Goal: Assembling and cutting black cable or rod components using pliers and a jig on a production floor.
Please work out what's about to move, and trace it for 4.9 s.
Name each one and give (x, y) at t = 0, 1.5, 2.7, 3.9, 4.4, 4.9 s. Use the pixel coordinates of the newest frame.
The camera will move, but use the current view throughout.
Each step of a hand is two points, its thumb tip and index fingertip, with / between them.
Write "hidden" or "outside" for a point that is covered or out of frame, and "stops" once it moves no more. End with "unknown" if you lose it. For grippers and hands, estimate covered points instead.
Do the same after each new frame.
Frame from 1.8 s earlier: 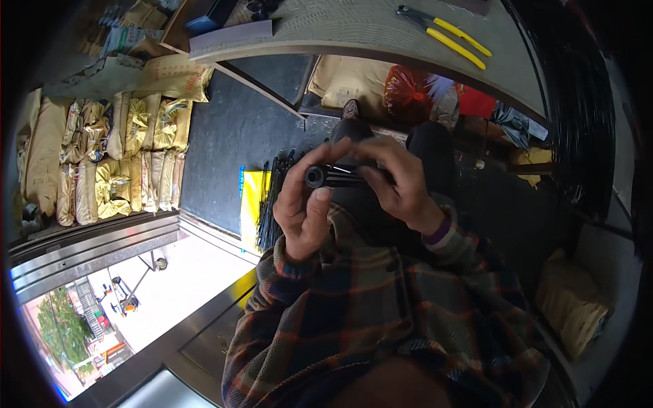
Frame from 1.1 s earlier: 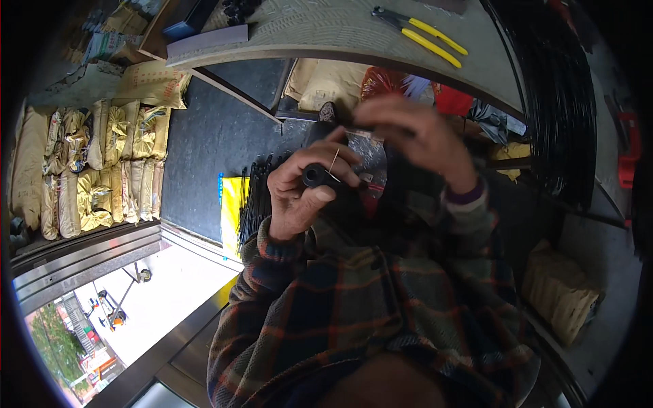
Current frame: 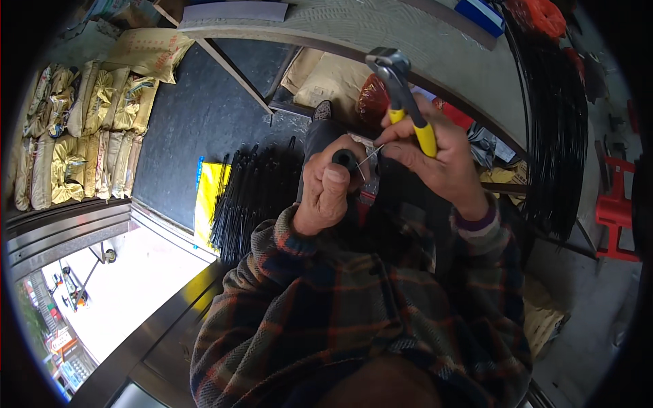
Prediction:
yellow-handled cutting pliers: (403, 100) (429, 196) (420, 204) outside outside outside
black rod assembly with round plastic hub: (345, 162) (373, 202) (367, 202) (325, 150) (309, 134) (316, 150)
left hand: (331, 168)/(361, 171) (402, 232)/(405, 178) (390, 237)/(393, 188) (307, 151)/(345, 143) (298, 133)/(329, 132) (301, 151)/(338, 144)
right hand: (386, 156)/(391, 138) (455, 188)/(456, 178) (437, 219)/(436, 193) outside outside outside

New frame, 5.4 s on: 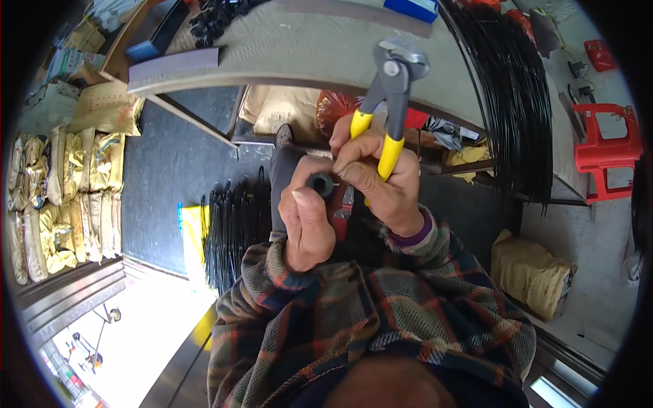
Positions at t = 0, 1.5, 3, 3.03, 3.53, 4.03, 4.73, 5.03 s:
yellow-handled cutting pliers: (387, 105) (366, 190) (384, 213) (384, 213) (398, 165) (414, 62) (424, 66) (424, 66)
black rod assembly with round plastic hub: (321, 186) (271, 209) (308, 214) (309, 215) (252, 211) (144, 226) (260, 181) hidden
left hand: (292, 188)/(334, 170) (253, 221)/(301, 192) (286, 226)/(329, 201) (286, 227)/(329, 204) (227, 226)/(257, 169) (154, 234)/(138, 222) (272, 188)/(262, 175) (291, 198)/(283, 184)
right hand: (343, 166)/(341, 168) (390, 183)/(384, 177) (410, 229)/(398, 219) (410, 229)/(399, 219) (388, 169)/(386, 146) (441, 72)/(439, 56) (468, 79)/(485, 77) (471, 75)/(480, 69)

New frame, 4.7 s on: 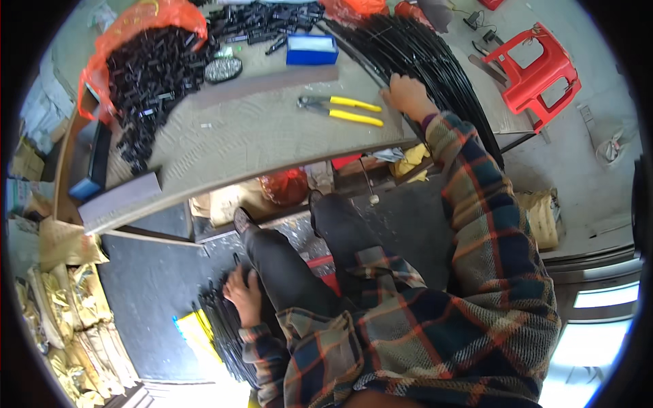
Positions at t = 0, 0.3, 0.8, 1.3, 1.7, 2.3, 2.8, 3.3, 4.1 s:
bunch of thin black hinged rods: (393, 90) (386, 78) (391, 87) (400, 53) (444, 71) (433, 25) hidden hidden (277, 92)
left hand: (253, 275)/(239, 267) (275, 278)/(262, 268) (301, 276)/(292, 265) (315, 275)/(309, 266) (315, 276)/(310, 266) (314, 275)/(310, 266) (356, 254)/(355, 243) (442, 180)/(442, 166) (232, 29)/(257, 26)
right hand: (382, 93)/(397, 83) (384, 87)/(389, 77) (373, 77)/(381, 89) (385, 36)/(387, 51) (446, 43)/(433, 47) outside/(429, 7) outside outside/(495, 3) (308, 134)/(293, 137)

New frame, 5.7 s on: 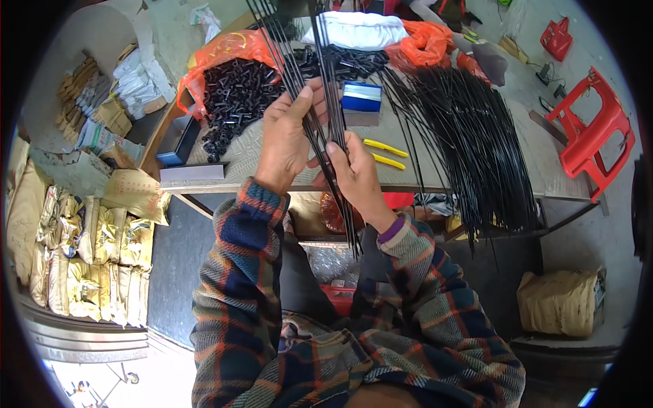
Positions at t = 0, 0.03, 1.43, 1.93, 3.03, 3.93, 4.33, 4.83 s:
bunch of thin black hinged rods: (322, 133) (323, 134) (296, 133) (316, 135) (298, 158) (315, 186) (319, 181) (317, 174)
left hand: (310, 88)/(322, 84) (310, 88)/(323, 83) (303, 111)/(305, 100) (313, 106)/(314, 97) (295, 136)/(300, 125) (305, 209)/(315, 150) (327, 200)/(334, 159) (322, 193)/(334, 163)
right hand: (331, 147)/(327, 146) (330, 147)/(327, 145) (427, 109)/(423, 115) (322, 149)/(315, 152) (305, 179)/(288, 182) (316, 226)/(308, 225) (340, 220)/(340, 209) (312, 200)/(309, 188)

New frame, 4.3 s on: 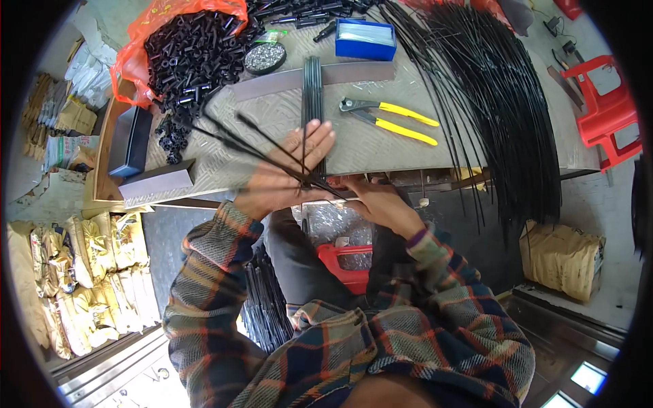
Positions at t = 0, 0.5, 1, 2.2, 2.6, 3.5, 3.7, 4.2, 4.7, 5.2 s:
bunch of thin black hinged rods: (313, 158) (312, 158) (313, 138) (309, 133) (309, 134) (310, 137) (311, 139) (309, 138) (312, 141) (313, 134)
short thin silver wire: hidden hidden hidden (322, 55) (316, 54) (313, 55) (311, 55) (305, 55) (311, 54) hidden
left hand: (331, 190)/(333, 132) (323, 180)/(335, 137) (328, 195)/(334, 138) (324, 185)/(322, 126) (327, 187)/(323, 129) (331, 184)/(325, 123) (329, 181)/(325, 124) (303, 160)/(325, 120) (304, 162)/(325, 121) (321, 168)/(327, 123)
right hand: (347, 201)/(343, 186) (313, 202)/(305, 187) (352, 23)/(349, 20) (340, 55)/(332, 54) (342, 54)/(325, 51) (333, 52)/(321, 50) (330, 52)/(322, 50) (321, 51)/(315, 47) (334, 48)/(331, 48) (326, 48)/(328, 44)

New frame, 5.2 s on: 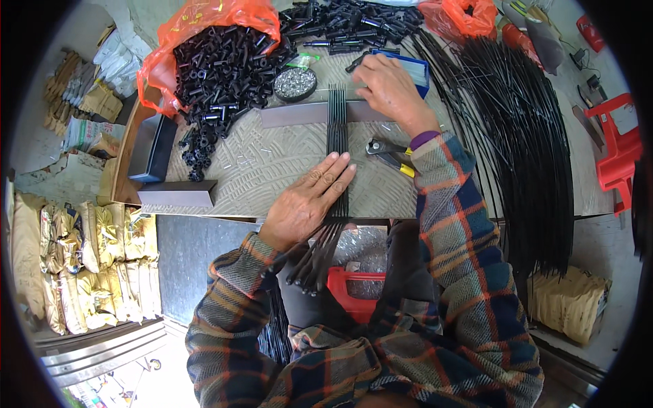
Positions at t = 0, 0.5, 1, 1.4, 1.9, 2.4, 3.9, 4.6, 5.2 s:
bunch of thin black hinged rods: (338, 175) (333, 178) (332, 188) (332, 189) (332, 188) (333, 188) hidden hidden (333, 186)
left hand: (341, 209)/(352, 166) (350, 224)/(345, 159) (350, 248)/(343, 180) (349, 248)/(343, 178) unknown
right hand: (358, 86)/(360, 82) (388, 65)/(392, 64) (352, 90)/(351, 90) (356, 96)/(349, 94) (358, 93)/(351, 91) (351, 92)/(344, 92) (357, 95)/(354, 94) (340, 92)/(339, 90) (360, 95)/(357, 93)

